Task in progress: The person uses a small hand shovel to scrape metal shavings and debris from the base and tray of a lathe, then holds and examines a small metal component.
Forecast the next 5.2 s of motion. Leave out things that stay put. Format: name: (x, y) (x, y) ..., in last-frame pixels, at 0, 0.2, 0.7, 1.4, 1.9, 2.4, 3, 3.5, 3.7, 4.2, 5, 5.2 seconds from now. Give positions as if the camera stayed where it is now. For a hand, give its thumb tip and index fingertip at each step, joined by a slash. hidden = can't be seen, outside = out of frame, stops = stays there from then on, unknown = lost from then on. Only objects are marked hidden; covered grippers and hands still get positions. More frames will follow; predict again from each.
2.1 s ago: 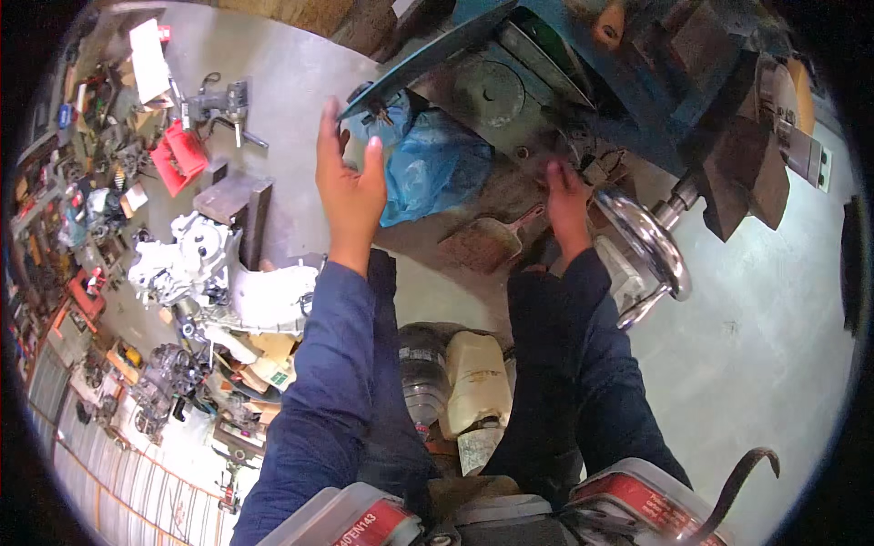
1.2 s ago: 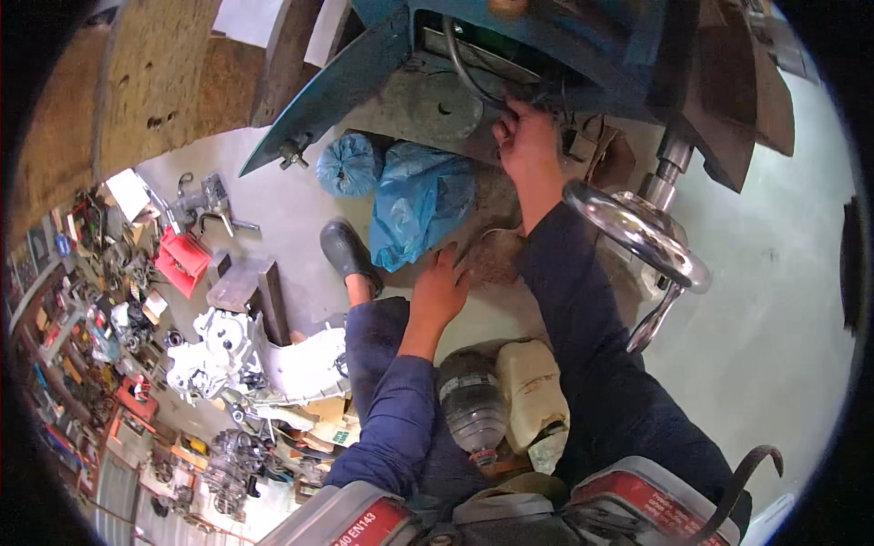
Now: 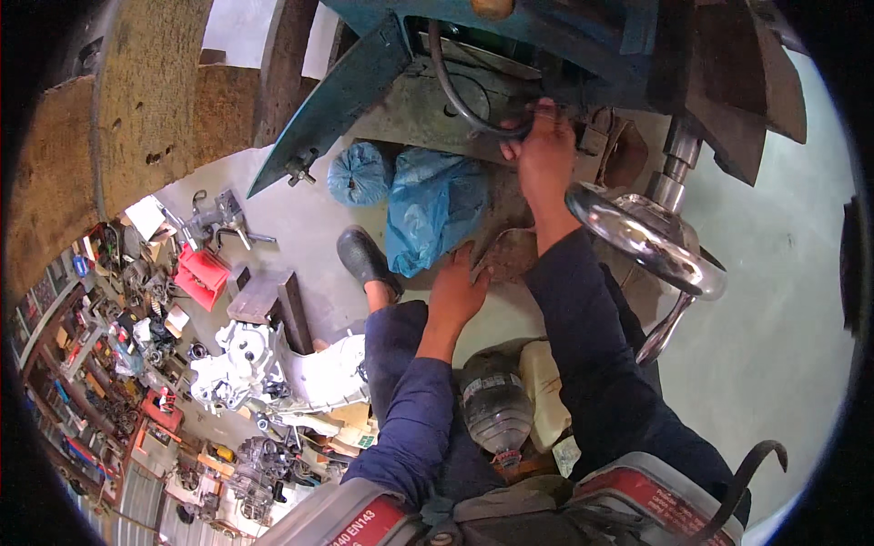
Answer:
grey flexible hose: (451, 96) (454, 96) (453, 93) (456, 93) (483, 71) (500, 55) hidden hidden hidden hidden hidden hidden
left hand: (488, 270)/(468, 243) (488, 270)/(468, 243) (488, 269)/(469, 244) (492, 267)/(472, 239) (493, 267)/(473, 240) (498, 266)/(477, 240) (508, 262)/(488, 237) (494, 255)/(476, 230) (436, 247)/(425, 225) (311, 163)/(274, 135) (483, 147)/(481, 151) (449, 124)/(457, 130)
right hand: (542, 100)/(523, 109) (542, 102)/(524, 112) (535, 106)/(519, 112) (543, 95)/(527, 113) (540, 82)/(531, 83) (554, 75)/(545, 73) (533, 170)/(552, 150) (537, 228)/(549, 201) (592, 333)/(606, 311) (597, 351)/(607, 343) (605, 350)/(611, 343) (612, 335)/(623, 326)

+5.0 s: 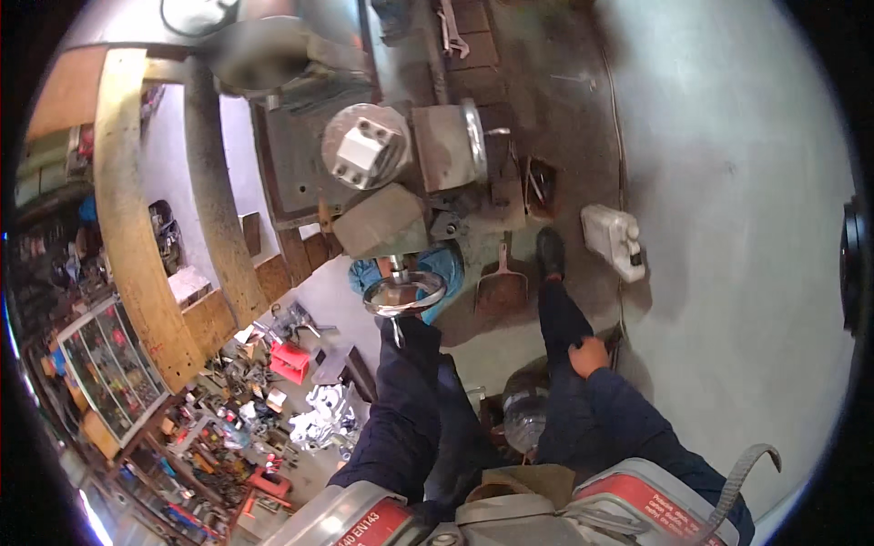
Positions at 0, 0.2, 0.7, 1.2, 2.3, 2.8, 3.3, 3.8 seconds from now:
small white plastic jug: (613, 242) (613, 242) (600, 242) (492, 268) (367, 255) (360, 260) stops
left hand: (397, 250)/(403, 249) (374, 246)/(384, 244) (351, 249)/(362, 246) (360, 244)/(372, 238) (434, 421)/(408, 414) (432, 409)/(408, 408) (110, 282)/(90, 275) (140, 191)/(136, 187)
right hand: (571, 345)/(584, 337) (578, 331)/(595, 320) (607, 261)/(617, 252) (505, 304)/(506, 283) (427, 307)/(426, 289) (470, 306)/(470, 299) (333, 237)/(366, 220) (338, 209)/(344, 213)

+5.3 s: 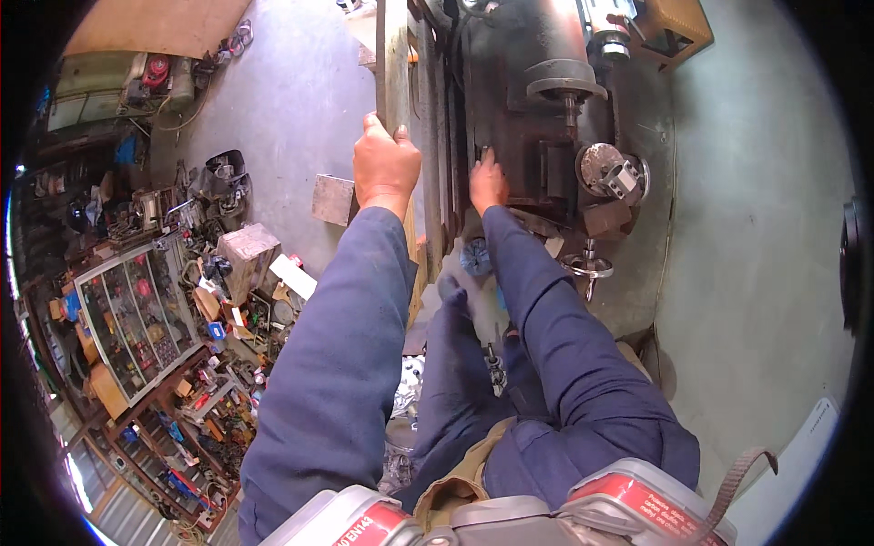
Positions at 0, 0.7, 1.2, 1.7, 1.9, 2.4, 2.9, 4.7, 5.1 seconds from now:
wooden-handled scraper: (482, 156) (503, 192) (538, 300) (574, 299) (570, 300) hidden hidden (516, 143) (500, 242)
dirty red plastic dustpan: (577, 287) (577, 287) (577, 287) (577, 287) (577, 287) (577, 287) (591, 301) (488, 241) (497, 240)
left hand: (400, 129)/(373, 115) (382, 100)/(355, 101) (297, 86)/(317, 56) (346, 86)/(330, 62) (295, 109)/(322, 62) (368, 90)/(329, 87) (375, 97)/(333, 86) (492, 294)/(504, 301) (497, 295)/(502, 297)
right hand: (479, 163)/(492, 150) (489, 210)/(505, 193) (518, 321)/(534, 304) (559, 300)/(563, 301) (557, 301)/(558, 303) (565, 266)/(566, 269) (564, 302)/(567, 304) (513, 156)/(521, 144) (513, 254)/(517, 240)

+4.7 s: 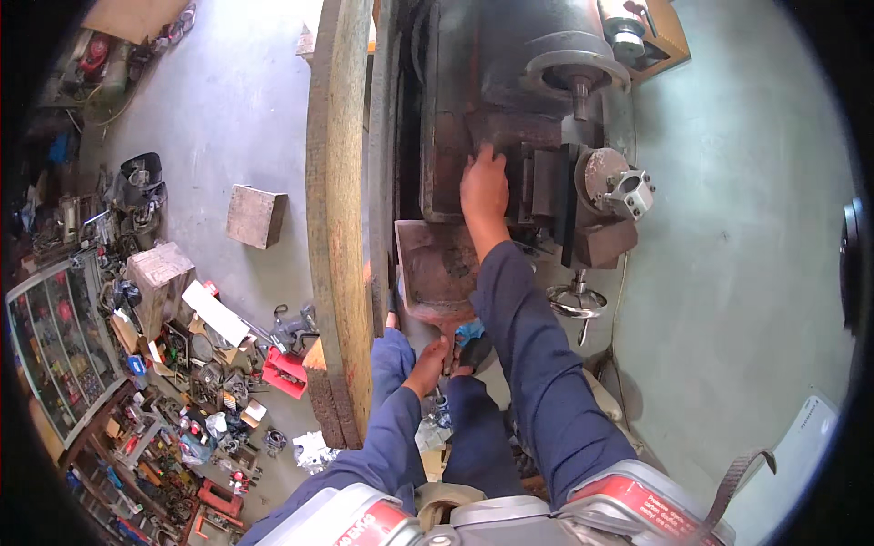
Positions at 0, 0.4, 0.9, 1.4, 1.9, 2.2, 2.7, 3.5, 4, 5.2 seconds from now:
wooden-handled scraper: (483, 143) (470, 278) (448, 182) (441, 117) (459, 231) (468, 284) (447, 89) (458, 301) (457, 135) (452, 311)
right hand: (475, 162)/(485, 148) (480, 291)/(485, 272) (446, 208)/(457, 187) (439, 125)/(451, 110) (464, 266)/(471, 246) (474, 292)/(478, 277) (442, 102)/(450, 97) (463, 300)/(467, 288) (451, 143)/(458, 140) (465, 309)/(465, 304)

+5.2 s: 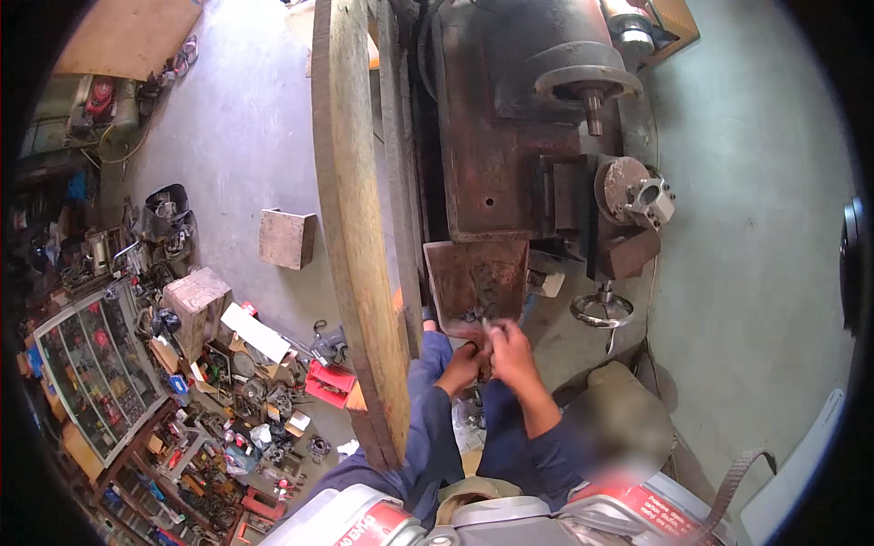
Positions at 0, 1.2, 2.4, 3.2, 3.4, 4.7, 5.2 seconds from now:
wooden-handled scraper: (486, 325) (470, 35) (464, 102) (462, 28) (469, 70) (478, 138) (483, 180)
dirty red plastic dustpan: (477, 284) (501, 288) (471, 290) (482, 294) (474, 293) (487, 281) (483, 280)
right hand: (498, 323)/(498, 317) (466, 53)/(476, 44) (465, 114)/(470, 107) (457, 45)/(471, 33) (464, 83)/(478, 64) (473, 147)/(478, 115) (481, 183)/(481, 149)

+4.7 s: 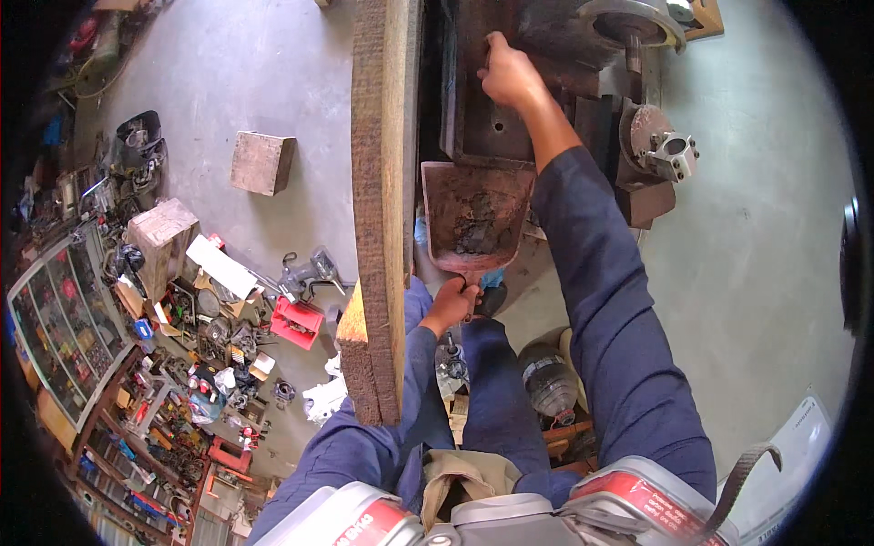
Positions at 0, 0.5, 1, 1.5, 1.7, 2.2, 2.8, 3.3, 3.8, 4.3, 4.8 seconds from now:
wooden-handled scraper: (488, 60) (494, 98) (500, 70) (504, 155) (546, 69) (528, 92) (539, 143) (534, 64) (529, 94) (502, 69) (496, 90)
right hand: (481, 68)/(491, 37) (492, 100)/(496, 66) (497, 75)/(508, 44) (509, 141)/(518, 107) (534, 68)/(549, 37) (526, 99)/(533, 65) (526, 142)/(541, 115) (533, 60)/(541, 31) (535, 103)/(544, 68) (496, 72)/(515, 42) (495, 100)/(509, 65)

